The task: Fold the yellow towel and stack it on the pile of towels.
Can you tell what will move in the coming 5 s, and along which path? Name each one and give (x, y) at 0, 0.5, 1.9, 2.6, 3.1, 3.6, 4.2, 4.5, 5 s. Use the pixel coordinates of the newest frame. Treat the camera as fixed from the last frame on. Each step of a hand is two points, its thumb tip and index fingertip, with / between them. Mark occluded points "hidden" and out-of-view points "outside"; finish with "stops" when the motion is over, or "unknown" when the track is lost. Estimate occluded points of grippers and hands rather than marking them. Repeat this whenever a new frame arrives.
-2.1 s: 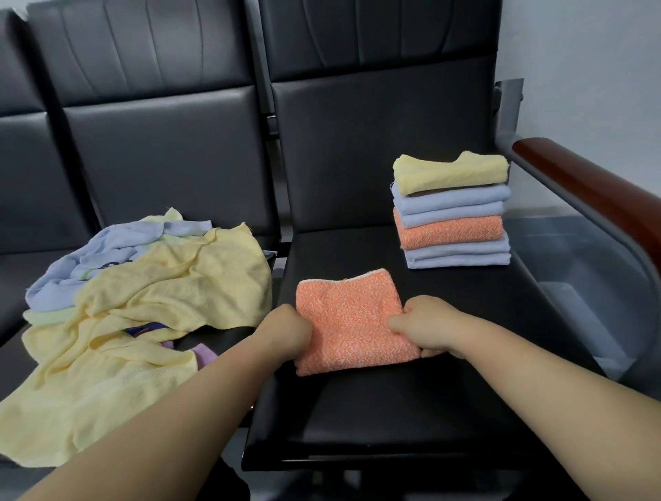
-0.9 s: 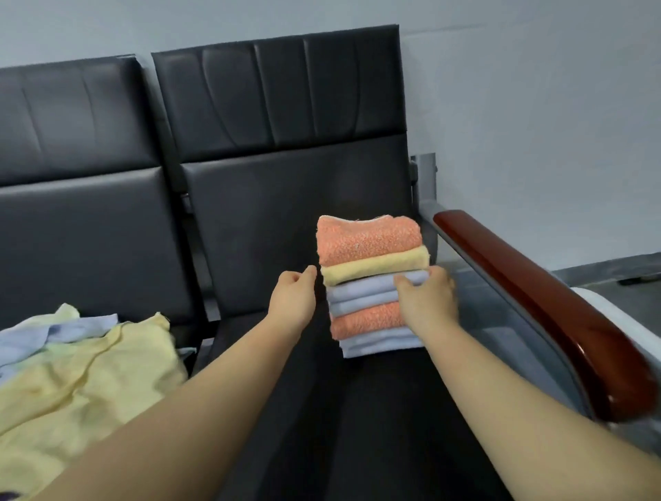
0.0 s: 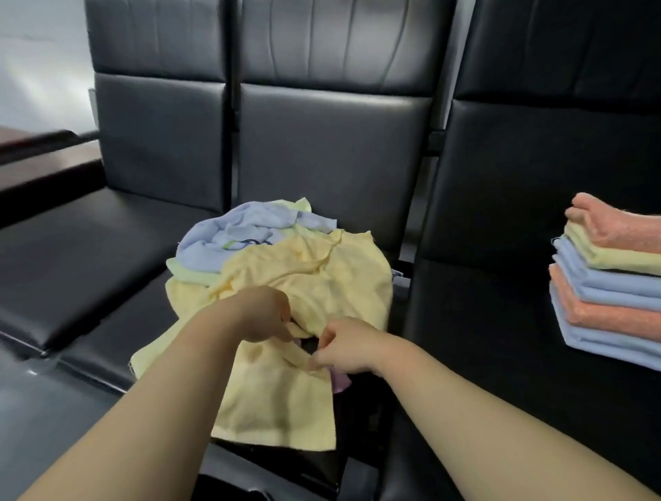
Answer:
yellow towel: (299, 300) (299, 304) (418, 336) (450, 362) (453, 343) (448, 326) (435, 342) (430, 344) (429, 345)
left hand: (291, 335)/(288, 320) (293, 333)/(281, 324) (464, 389)/(447, 386) (504, 411)/(494, 407) (508, 439)/(490, 411) (516, 373)/(505, 380) (530, 365)/(512, 378) (535, 367)/(519, 370) (543, 380)/(492, 376)
right hand: (309, 361)/(327, 361) (336, 325)/(341, 320) (528, 392)/(524, 377) (564, 397)/(592, 392) (539, 433)/(540, 436) (573, 389)/(567, 376) (565, 387)/(555, 386) (555, 399)/(553, 403) (590, 408)/(572, 391)

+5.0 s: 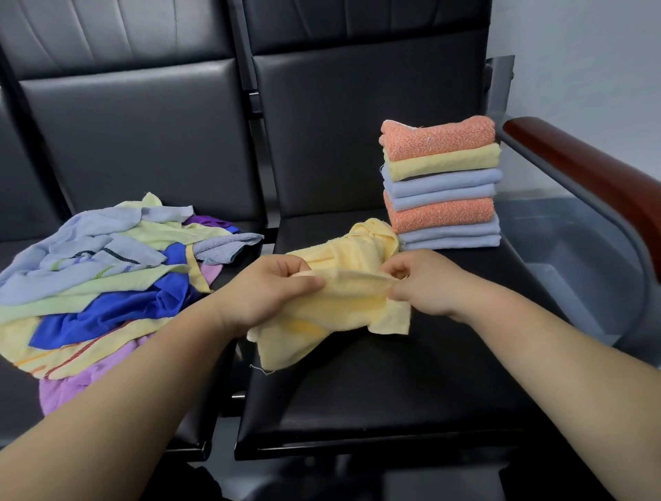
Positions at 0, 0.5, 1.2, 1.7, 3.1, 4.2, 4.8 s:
yellow towel: (333, 294) (337, 291) (329, 296) (338, 282) (331, 267) (336, 276) (333, 256)
left hand: (327, 281)/(303, 295) (304, 277)/(300, 285) (313, 261)/(304, 261) (305, 262)/(303, 258) (301, 262)/(309, 247) (302, 293)/(298, 289) (275, 264)/(273, 238)
right hand: (392, 292)/(377, 284) (402, 266)/(386, 276) (370, 318)/(381, 304) (373, 284)/(368, 263) (365, 325)/(359, 279) (365, 287)/(357, 264) (380, 263)/(392, 245)

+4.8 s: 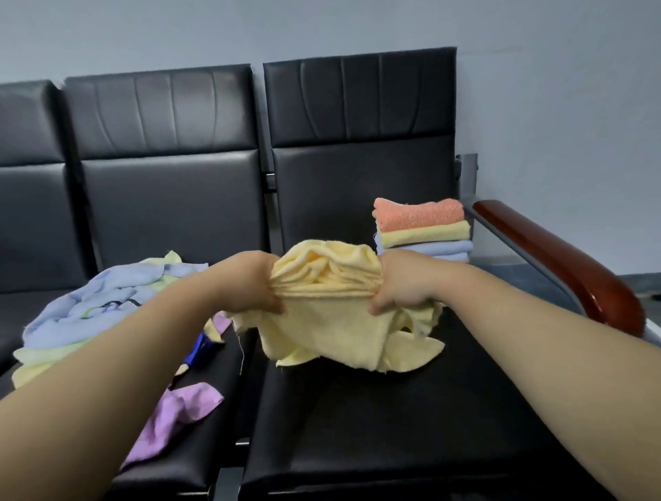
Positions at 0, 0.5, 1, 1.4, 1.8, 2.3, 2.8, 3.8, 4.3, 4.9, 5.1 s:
yellow towel: (333, 305) (297, 199) (333, 333) (333, 351) (343, 397) (345, 408) (347, 408) (350, 413) (348, 412) (345, 401) (345, 401)
left hand: (285, 310)/(283, 289) (218, 149)/(226, 144) (282, 366)/(276, 343) (305, 352)/(284, 338) (303, 345)/(294, 360) (296, 362)/(288, 368) (282, 351)/(277, 342) (292, 335)/(283, 337) (291, 337)/(281, 335) (265, 336)/(254, 336) (261, 338)/(248, 337)
right hand: (370, 310)/(380, 296) (370, 135)/(367, 138) (387, 355)/(391, 332) (372, 349)/(383, 342) (381, 384)/(373, 374) (382, 346)/(381, 341) (383, 332)/(378, 327) (395, 322)/(402, 326) (402, 329)/(408, 326) (410, 311)/(415, 313) (411, 311)/(416, 314)

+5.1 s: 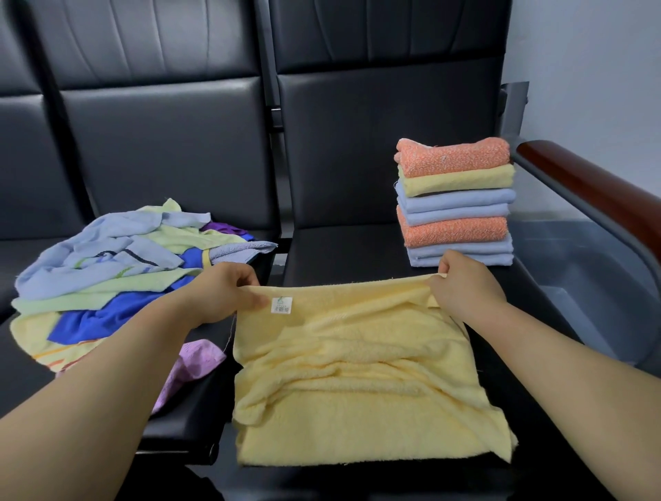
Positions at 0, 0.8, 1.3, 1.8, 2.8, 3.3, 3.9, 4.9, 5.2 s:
yellow towel: (359, 370) (313, 238) (325, 277) (335, 335) (373, 326) (361, 319) (363, 313) (380, 323) (388, 323)
left hand: (267, 299)/(253, 297) (214, 201)/(200, 202) (229, 309)/(226, 312) (224, 304)/(216, 316) (278, 307)/(284, 315) (257, 273)/(262, 279) (276, 270)/(266, 273) (369, 307)/(367, 294) (366, 317)/(359, 293)
right hand: (438, 275)/(444, 278) (411, 163)/(405, 163) (412, 294)/(421, 302) (428, 292)/(440, 296) (462, 321)/(468, 326) (449, 267)/(453, 274) (436, 259)/(444, 267) (421, 333)/(436, 355) (418, 354)/(428, 371)

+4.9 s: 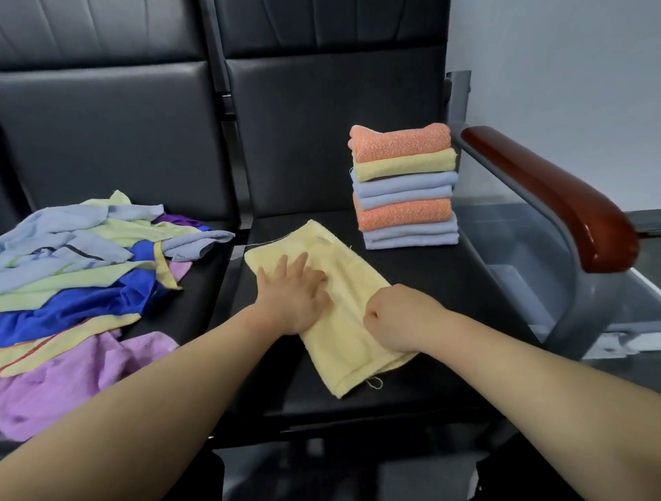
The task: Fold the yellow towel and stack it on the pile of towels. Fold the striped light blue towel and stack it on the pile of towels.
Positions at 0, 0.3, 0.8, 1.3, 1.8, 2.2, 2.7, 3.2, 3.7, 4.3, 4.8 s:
yellow towel: (336, 305) (342, 303) (335, 302) (331, 288) (331, 320) (332, 301) (333, 301) (337, 297) (424, 282) (414, 274) (414, 274)
left hand: (325, 290)/(325, 279) (322, 300)/(316, 278) (318, 370)/(336, 356) (301, 325)/(299, 326) (266, 306)/(269, 298) (274, 258)/(269, 258) (282, 258)/(269, 264) (299, 299)/(288, 306) (393, 278)/(378, 291) (278, 310)/(266, 303) (81, 322)/(61, 298)
right hand: (373, 311)/(386, 330) (369, 330)/(378, 345) (367, 335)/(363, 342) (362, 353)/(375, 353) (369, 299)/(366, 298) (369, 262)/(366, 255) (364, 261)/(376, 270) (374, 293)/(382, 299) (470, 275)/(481, 284) (324, 308)/(328, 293) (134, 326)/(143, 311)

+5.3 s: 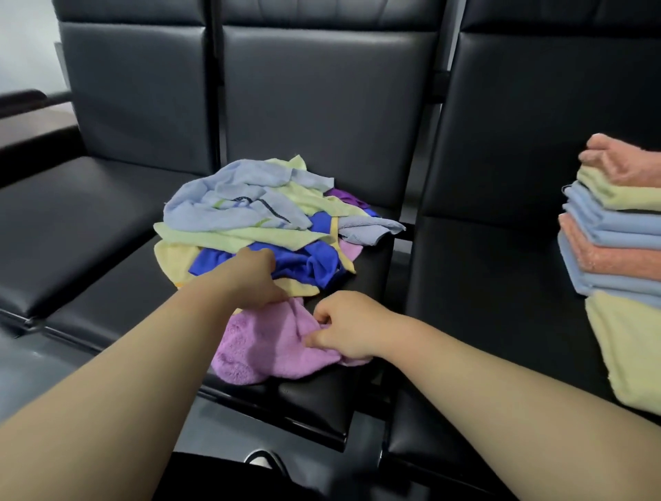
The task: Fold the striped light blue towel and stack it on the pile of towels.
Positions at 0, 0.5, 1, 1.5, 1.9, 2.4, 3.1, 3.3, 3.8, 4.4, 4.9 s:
striped light blue towel: (238, 198) (238, 198) (236, 199) (302, 206) (418, 248) (569, 333) (550, 344) (549, 329) (493, 306) (494, 315) (500, 314)
left hand: (284, 294)/(269, 273) (271, 249)/(263, 245) (244, 228)/(238, 215) (258, 184)/(286, 191) (455, 234)/(462, 207) outside/(621, 309) (647, 332)/(587, 334) (628, 267)/(606, 290) (480, 218)/(473, 225) (515, 274)/(498, 283) (510, 322)/(491, 305)
right hand: (306, 337)/(332, 335) (320, 249)/(322, 253) (287, 215)/(288, 219) (355, 175)/(351, 191) (535, 257)/(546, 272) (639, 259)/outside (639, 252)/(646, 299) outside/(588, 274) (572, 354)/(595, 349) (609, 325)/(620, 321) (609, 337)/(653, 345)

